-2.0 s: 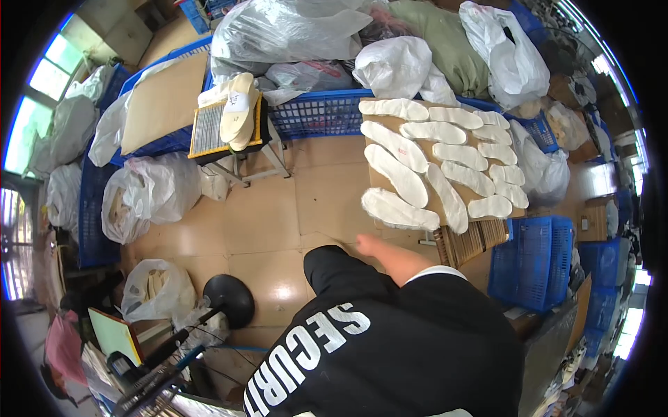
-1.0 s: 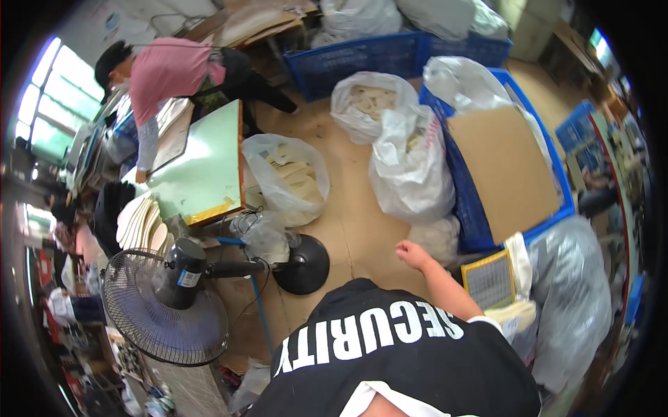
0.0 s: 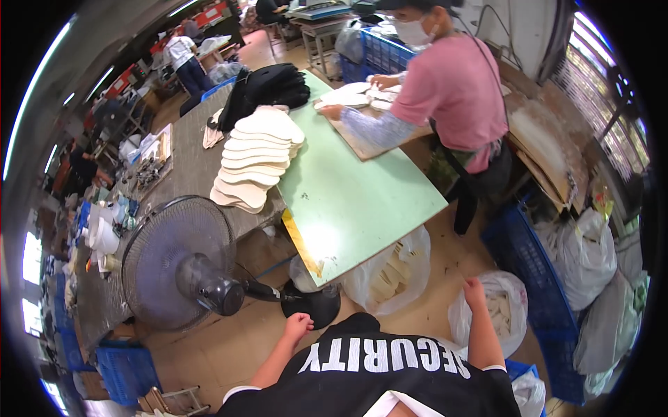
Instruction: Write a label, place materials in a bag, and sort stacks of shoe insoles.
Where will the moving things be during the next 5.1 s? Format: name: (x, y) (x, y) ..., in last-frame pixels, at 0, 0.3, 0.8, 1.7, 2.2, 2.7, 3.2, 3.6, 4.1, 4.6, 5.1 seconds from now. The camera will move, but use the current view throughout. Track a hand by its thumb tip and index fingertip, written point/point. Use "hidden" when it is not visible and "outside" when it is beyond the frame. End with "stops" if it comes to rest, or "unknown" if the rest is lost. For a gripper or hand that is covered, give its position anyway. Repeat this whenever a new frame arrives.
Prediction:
stack of cream insoles: (257, 158) (257, 158) (257, 158) (258, 158) (255, 154) (267, 160) (293, 188) (348, 215) (317, 324) outside (169, 405)
single cream insole: hidden (277, 122) (277, 122) (265, 129) (261, 128) (271, 132) (307, 154) (375, 170) (316, 282) outside (152, 391)
left hand: (308, 317)/(311, 317) (279, 239)/(280, 240) (238, 207)/(242, 210) (231, 196)/(234, 198) (228, 195)/(229, 199) (248, 207)/(245, 206) (273, 243)/(272, 236) (333, 284)/(325, 266) (350, 402)/(329, 386) outside outside
right hand: (463, 285)/(465, 284) (378, 259)/(375, 253) (400, 223)/(396, 220) (294, 125)/(290, 130) (279, 125)/(276, 129) (301, 130)/(294, 134) (349, 162)/(338, 162) (423, 193)/(407, 182) (401, 280)/(365, 267) (247, 409)/(237, 408) (162, 373)/(165, 375)

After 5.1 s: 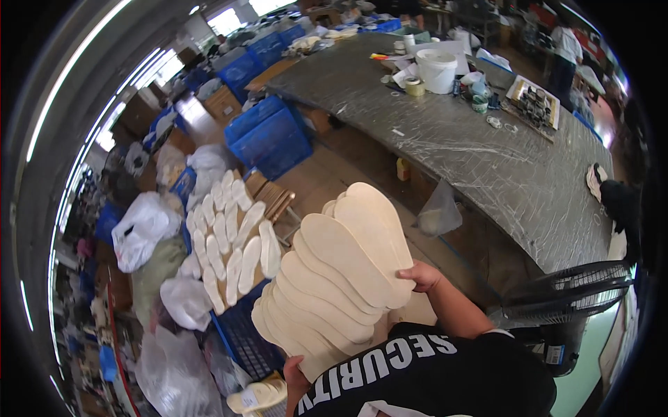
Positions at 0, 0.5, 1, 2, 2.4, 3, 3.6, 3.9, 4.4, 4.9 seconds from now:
stack of cream insoles: (332, 281) (308, 179) (341, 110) (347, 89) (349, 90) (360, 94) stops
single cream insole: (350, 259) (324, 160) (361, 97) (353, 84) (353, 90) hidden hidden hidden hidden hidden
left hand: (299, 360)/(305, 343) (264, 231)/(273, 224) (293, 115)/(304, 113) (324, 78)/(335, 80) (333, 73)/(342, 76) (364, 68)/(368, 70) (293, 209)/(295, 211) (305, 256)/(303, 257) (292, 259)/(288, 264) (285, 244)/(281, 250)
right hand: (400, 274)/(382, 263) (356, 173)/(346, 176) (368, 126)/(367, 126) (333, 106)/(344, 110) (331, 106)/(339, 110) (311, 176)/(310, 179) (227, 185)/(230, 185) (225, 180)/(228, 181) (226, 188)/(228, 192) (223, 190)/(227, 192)

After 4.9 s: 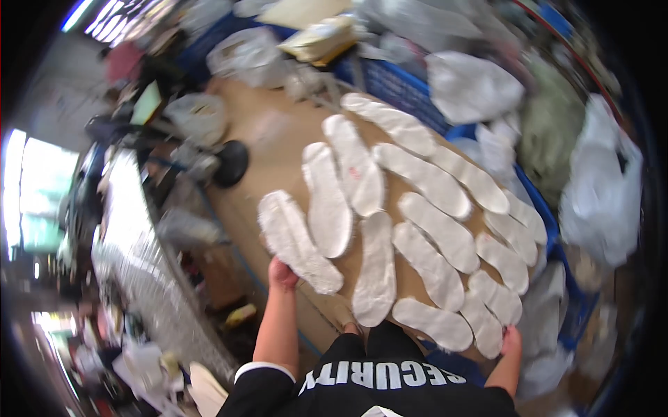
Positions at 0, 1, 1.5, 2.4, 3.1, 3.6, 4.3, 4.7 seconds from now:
stack of cream insoles: (207, 390) (207, 390) (207, 390) (207, 390) (291, 407) outside outside outside
cardboard sheet with white insoles: (412, 229) outside outside outside outside outside outside outside
single cream insole: hidden hidden hidden (301, 353) (301, 353) (301, 353) (301, 353) (290, 378)
white fleece insole: (433, 323) outside outside outside outside stops
left hand: (282, 247)/(295, 238) outside outside outside outside outside outside outside
right hand: (508, 324)/(503, 319) (598, 233)/(581, 228) outside outside (320, 383)/(316, 357) outside outside outside

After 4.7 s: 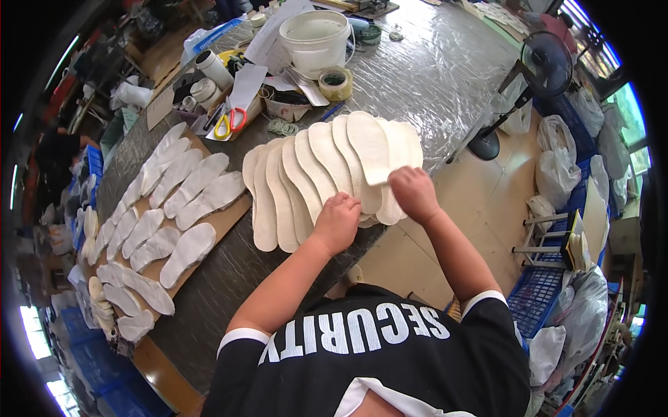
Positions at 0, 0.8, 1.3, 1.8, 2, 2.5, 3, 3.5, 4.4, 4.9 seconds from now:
single cream insole: (369, 148) (245, 292) (235, 320) stops
white fleece insole: (188, 254) (188, 254) (188, 254) (198, 257) (203, 276) (230, 315) (242, 326) (251, 329) (261, 333) (228, 299)
left hand: (356, 219)/(360, 208) (236, 326)/(239, 309) (201, 311)/(202, 305) (184, 274)/(185, 271) (196, 297)/(198, 294) (220, 334)/(225, 330) (225, 341)/(228, 342) (233, 345)/(235, 346) (242, 348)/(243, 348) (197, 323)/(201, 325)
right hand: (395, 181)/(396, 178) (284, 325)/(274, 323) (277, 292)/(273, 283) (277, 290)/(276, 281) (270, 280)/(269, 277) (248, 275)/(249, 265) (270, 298)/(273, 292) (278, 300)/(282, 294) (288, 301)/(289, 293) (252, 269)/(249, 263)

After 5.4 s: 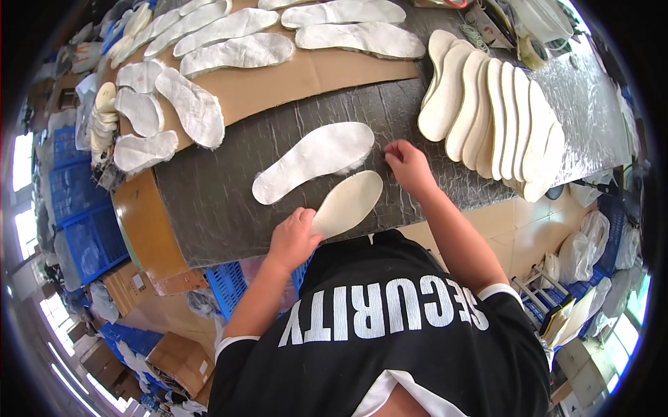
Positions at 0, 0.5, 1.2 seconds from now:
single cream insole: (340, 208) (334, 207) (303, 175)
white fleece insole: (314, 160) (314, 160) (353, 136)
left hand: (319, 237)/(312, 214) (304, 230)/(314, 200) (282, 218)/(263, 171)
right hand: (388, 154)/(387, 154) (380, 191)/(369, 173) (371, 148)/(371, 144)

